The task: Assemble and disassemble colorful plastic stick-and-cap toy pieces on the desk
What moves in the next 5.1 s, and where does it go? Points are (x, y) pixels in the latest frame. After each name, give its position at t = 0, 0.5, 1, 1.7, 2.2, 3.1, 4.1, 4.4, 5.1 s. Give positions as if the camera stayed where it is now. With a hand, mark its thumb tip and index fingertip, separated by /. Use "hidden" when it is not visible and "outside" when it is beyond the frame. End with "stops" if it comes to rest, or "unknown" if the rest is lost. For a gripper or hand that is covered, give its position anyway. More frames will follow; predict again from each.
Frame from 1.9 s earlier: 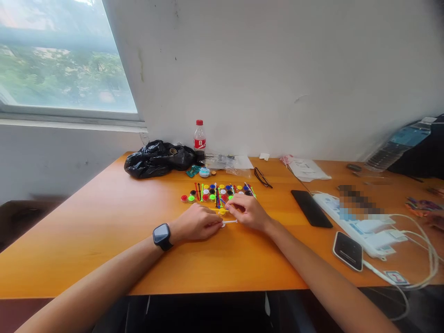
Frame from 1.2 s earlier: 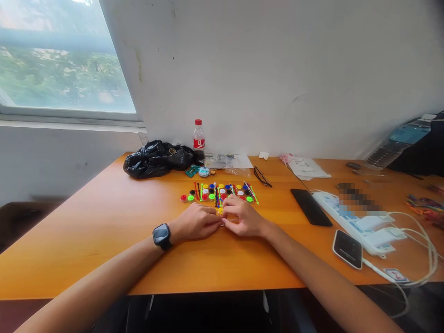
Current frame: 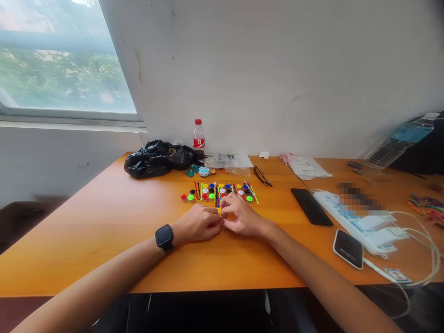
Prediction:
left hand: (218, 223)/(213, 229) (219, 223)/(217, 226) (221, 222)/(217, 227) (220, 222)/(217, 227) (219, 223)/(216, 227) (220, 220)/(212, 224) (197, 186)/(195, 198) (196, 186)/(196, 197) (193, 182)/(193, 194)
right hand: (223, 220)/(228, 224) (224, 220)/(226, 223) (225, 220)/(226, 223) (226, 219)/(228, 224) (226, 220)/(231, 225) (224, 211)/(227, 215) (227, 203)/(229, 205) (218, 227)/(217, 205) (222, 223)/(216, 210)

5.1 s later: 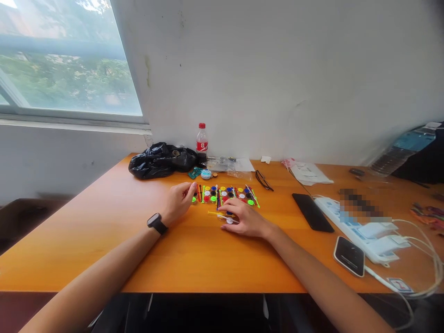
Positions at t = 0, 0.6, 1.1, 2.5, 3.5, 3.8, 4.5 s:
black plastic stick: (201, 192) (201, 192) (201, 192) (198, 192) (187, 185) (193, 189) (190, 186)
left hand: (196, 184)/(195, 196) (195, 188)/(196, 188) (198, 193)/(199, 192) (199, 192)/(201, 193) (183, 187)/(182, 188) (189, 191)/(188, 193) (185, 187)/(185, 189)

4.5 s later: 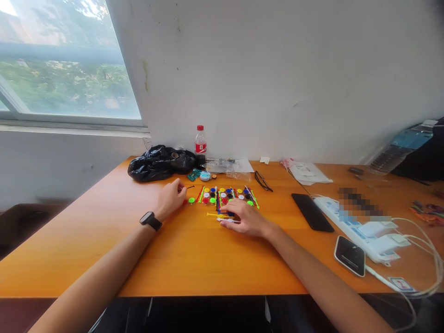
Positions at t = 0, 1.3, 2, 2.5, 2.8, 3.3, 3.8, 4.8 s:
white stick-and-cap toy: (230, 220) (231, 222) (254, 237) (257, 232) (259, 229) (265, 234) (272, 239) hidden
yellow stick-and-cap toy: (221, 216) (226, 220) (243, 225) (253, 224) (259, 221) (264, 219) stops
blue stick-and-cap toy: (230, 214) hidden hidden (255, 221) (262, 216) (267, 216) stops
black plastic stick: (189, 188) (202, 202) (218, 216) (221, 219) (224, 223) (220, 227) (224, 222) (221, 217)
black plastic cap: hidden hidden (206, 223) (207, 224) (208, 224) (213, 220) (218, 215) (219, 222)
left hand: (184, 189)/(184, 191) (204, 204)/(202, 205) (213, 228)/(217, 228) (210, 230)/(217, 231) (211, 232)/(219, 232) (207, 219)/(217, 216) (223, 222)/(223, 215) (219, 218)/(221, 220)
right hand: (222, 224)/(220, 214) (230, 223)/(231, 224) (241, 231)/(247, 222) (261, 241)/(249, 231) (263, 238)/(249, 223) (226, 224)/(225, 223) (226, 228)/(229, 230) (222, 218)/(221, 218)

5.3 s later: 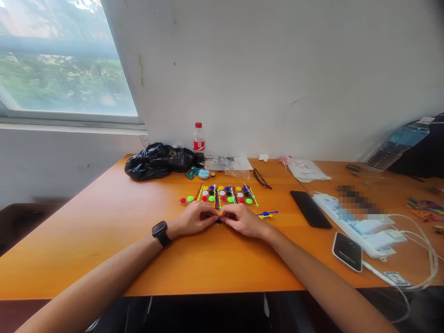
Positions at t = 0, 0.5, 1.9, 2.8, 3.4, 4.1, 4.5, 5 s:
left hand: (218, 217)/(218, 221) (218, 218)/(219, 221) (220, 221)/(219, 221) (218, 221)/(217, 221) (217, 221)/(215, 226) (208, 198)/(209, 201) (192, 183)/(194, 188) (194, 191)/(194, 189)
right hand: (222, 219)/(222, 223) (222, 221)/(221, 222) (226, 219)/(219, 224) (226, 220)/(221, 227) (225, 221)/(222, 227) (228, 202)/(224, 209) (229, 199)/(227, 207) (228, 201)/(228, 209)

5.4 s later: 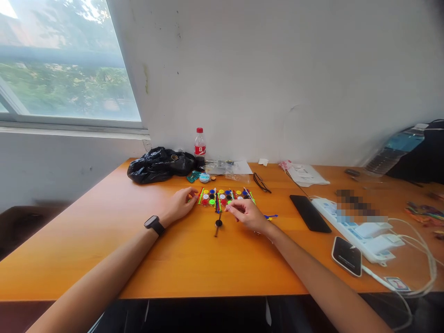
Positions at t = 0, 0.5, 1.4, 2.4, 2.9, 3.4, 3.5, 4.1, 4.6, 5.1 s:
white stick-and-cap toy: (259, 231) (259, 231) (259, 231) (259, 231) (259, 231) (259, 231) (259, 231) (267, 226) stops
black plastic stick: (219, 223) (218, 223) (219, 222) (219, 220) (253, 204) (258, 215) (257, 215) (264, 215) stops
black plastic cap: (219, 223) (218, 223) (219, 222) hidden hidden (258, 215) (257, 215) (264, 215) stops
left hand: (198, 196)/(198, 195) (200, 196)/(201, 195) (199, 198)/(202, 196) (195, 192)/(193, 198) (196, 192)/(194, 197) (196, 192)/(195, 198) (196, 192)/(195, 198) (196, 193)/(195, 198) (193, 188)/(194, 196) (197, 195)/(195, 200)
right hand: (226, 207)/(227, 215) (226, 207)/(227, 215) (226, 208)/(226, 216) (223, 224)/(218, 227) (253, 207)/(249, 203) (256, 218)/(251, 213) (256, 224)/(251, 214) (264, 229)/(261, 219) (259, 225)/(258, 214) (254, 191)/(258, 200)

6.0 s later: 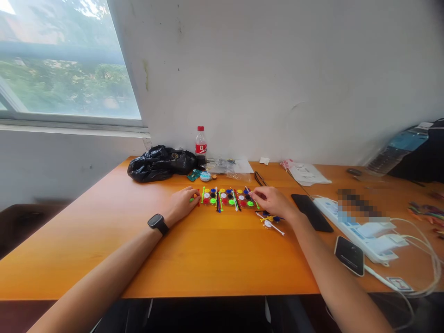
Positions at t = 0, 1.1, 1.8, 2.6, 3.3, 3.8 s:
red plastic stick: (200, 195) (199, 195) (200, 198) (197, 192) (196, 186) (196, 186)
left hand: (199, 197)/(199, 200) (196, 191)/(196, 191) (200, 197)/(201, 201) (196, 191)/(196, 192) (196, 186)/(197, 189) (196, 186)/(197, 189)

